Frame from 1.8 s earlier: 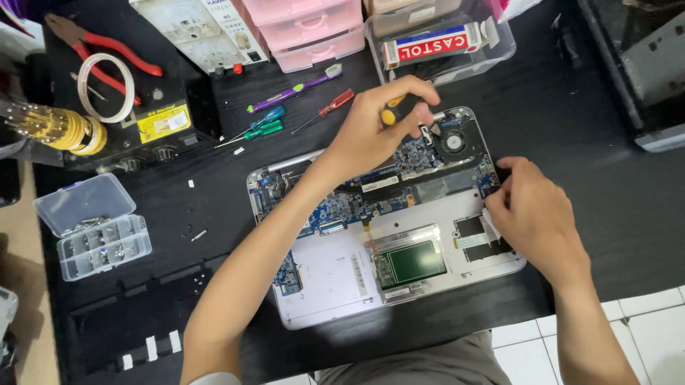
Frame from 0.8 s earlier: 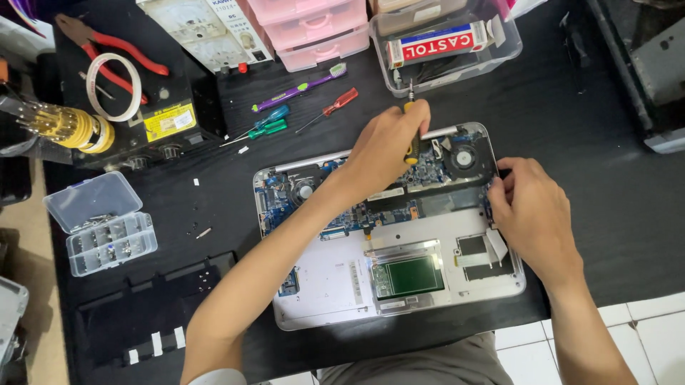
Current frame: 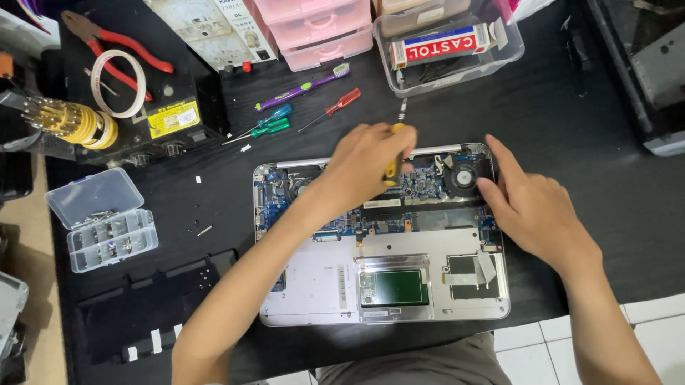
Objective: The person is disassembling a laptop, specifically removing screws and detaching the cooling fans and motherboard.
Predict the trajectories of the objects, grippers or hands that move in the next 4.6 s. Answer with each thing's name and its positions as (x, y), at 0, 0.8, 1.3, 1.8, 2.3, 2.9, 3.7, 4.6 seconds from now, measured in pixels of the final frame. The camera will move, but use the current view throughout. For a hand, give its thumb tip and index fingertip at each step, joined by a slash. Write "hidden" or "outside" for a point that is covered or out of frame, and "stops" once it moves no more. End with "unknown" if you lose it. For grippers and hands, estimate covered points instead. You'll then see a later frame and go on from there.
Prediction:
opened silver laptop: (381, 235) (381, 231) (371, 224) (370, 223) (365, 228) (370, 229) stops
yellow and black screwdriver: (396, 153) (380, 146) (338, 142) (226, 244) (227, 257) (379, 108) (427, 103) (431, 104)
left hand: (410, 168)/(403, 161) (377, 171)/(390, 152) (364, 147)/(357, 136) (269, 262)/(239, 250) (267, 270)/(237, 263) (393, 105)/(402, 121) (445, 109)/(440, 110) (449, 112)/(440, 111)
right hand: (486, 182)/(491, 139) (497, 178)/(490, 140) (479, 153)/(478, 115) (462, 249)/(493, 187) (451, 251)/(474, 192) (453, 126)/(442, 114) (456, 127)/(448, 118) (455, 128)/(449, 119)

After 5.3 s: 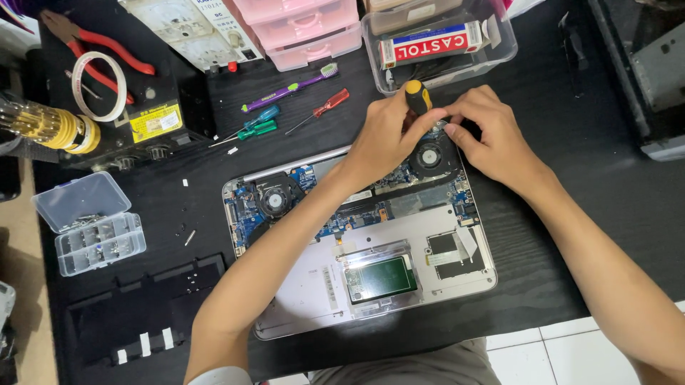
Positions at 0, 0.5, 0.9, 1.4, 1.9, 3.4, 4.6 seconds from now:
yellow and black screwdriver: (421, 103) (429, 105) (434, 97) (436, 99) (449, 96) (444, 100) (447, 92)
left hand: (439, 111)/(427, 110) (447, 112)/(433, 108) (454, 121)/(447, 86) (447, 121)/(443, 108) (453, 120)/(452, 104) (437, 123)/(462, 82) (448, 116)/(443, 113)
right hand: (446, 125)/(441, 117) (445, 125)/(439, 117) (426, 93)/(429, 78) (436, 88)/(428, 76) (444, 98)/(430, 62) (440, 94)/(430, 64) (447, 89)/(434, 61)

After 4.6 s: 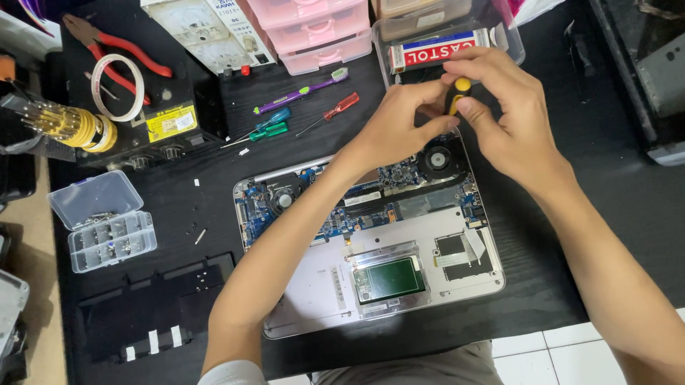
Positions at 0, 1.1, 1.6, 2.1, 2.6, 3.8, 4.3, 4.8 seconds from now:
yellow and black screwdriver: (457, 97) (459, 97) (485, 91) (514, 80) stops
left hand: (458, 120)/(453, 117) (466, 119)/(447, 118) (433, 98)/(440, 102) (412, 137)/(430, 142) (438, 124)/(443, 138) (435, 124)/(430, 138) (417, 138)/(433, 135) (441, 133)/(451, 138)
right hand: (458, 94)/(446, 67) (446, 108)/(444, 73) (485, 87)/(485, 61) (517, 72)/(518, 45) (512, 72)/(514, 47) (517, 72)/(516, 45) (512, 77)/(512, 49) (512, 78)/(513, 52)

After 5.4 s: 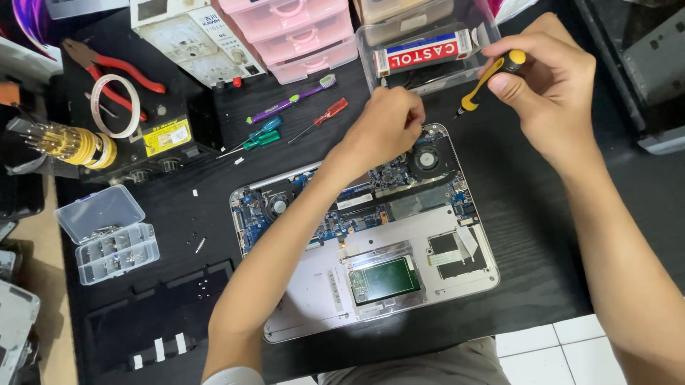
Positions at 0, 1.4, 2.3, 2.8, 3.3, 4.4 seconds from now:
yellow and black screwdriver: (488, 83) (460, 94) (474, 84) (478, 81) (474, 83) (485, 83)
left hand: (411, 120)/(407, 138) (413, 130)/(421, 139) (416, 129)/(424, 136) (414, 131)/(416, 140) (343, 128)/(344, 121) (187, 227)/(188, 220)
right hand: (489, 76)/(488, 50) (459, 85)/(460, 69) (478, 69)/(478, 55) (482, 66)/(483, 51) (478, 70)/(479, 51) (492, 68)/(491, 50)

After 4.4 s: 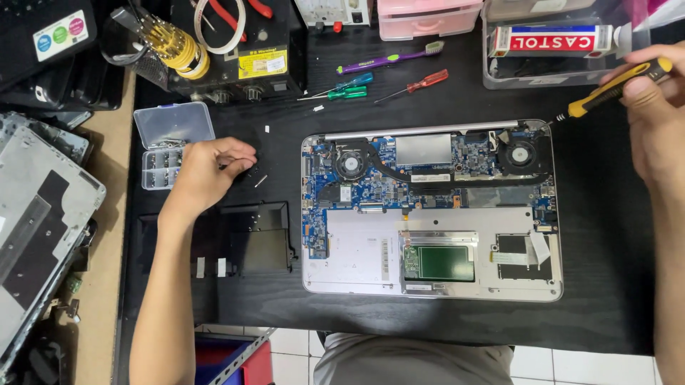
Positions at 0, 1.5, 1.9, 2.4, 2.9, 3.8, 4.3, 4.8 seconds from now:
yellow and black screwdriver: (610, 91) (610, 102) (507, 157) (443, 158) (499, 223) (499, 231) (484, 189) (501, 225)
left hand: (250, 162)/(254, 156) (336, 178)/(339, 162) (525, 222)/(528, 140) (456, 167)/(460, 158) (505, 236)/(512, 211) (504, 240)/(510, 218) (500, 210)/(490, 188) (505, 239)/(509, 215)
right hand: (627, 75)/(631, 55) (613, 93)/(628, 63) (482, 189)/(495, 130) (544, 247)/(542, 230) (520, 267)/(526, 252) (519, 265)/(526, 251) (501, 277)/(514, 257) (499, 276)/(505, 255)

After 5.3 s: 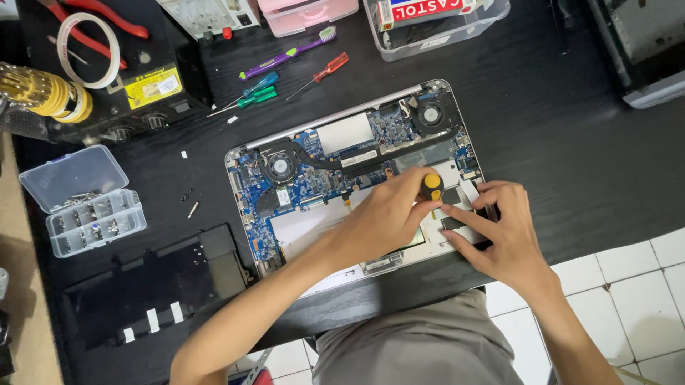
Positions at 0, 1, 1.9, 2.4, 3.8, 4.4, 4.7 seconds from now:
yellow and black screwdriver: (432, 188) (451, 199) (451, 201) (457, 200) (454, 199) (450, 197) (451, 202)
left hand: (435, 200)/(436, 178) (452, 211)/(440, 196) (455, 205)/(453, 200) (458, 213)/(460, 199) (451, 212)/(461, 196) (458, 227)/(461, 191) (456, 220)/(453, 191)
right hand: (446, 232)/(445, 212) (445, 230)/(449, 214) (461, 194)/(448, 186) (452, 219)/(445, 178) (462, 205)/(448, 169) (445, 206)/(448, 176) (432, 215)/(447, 178)

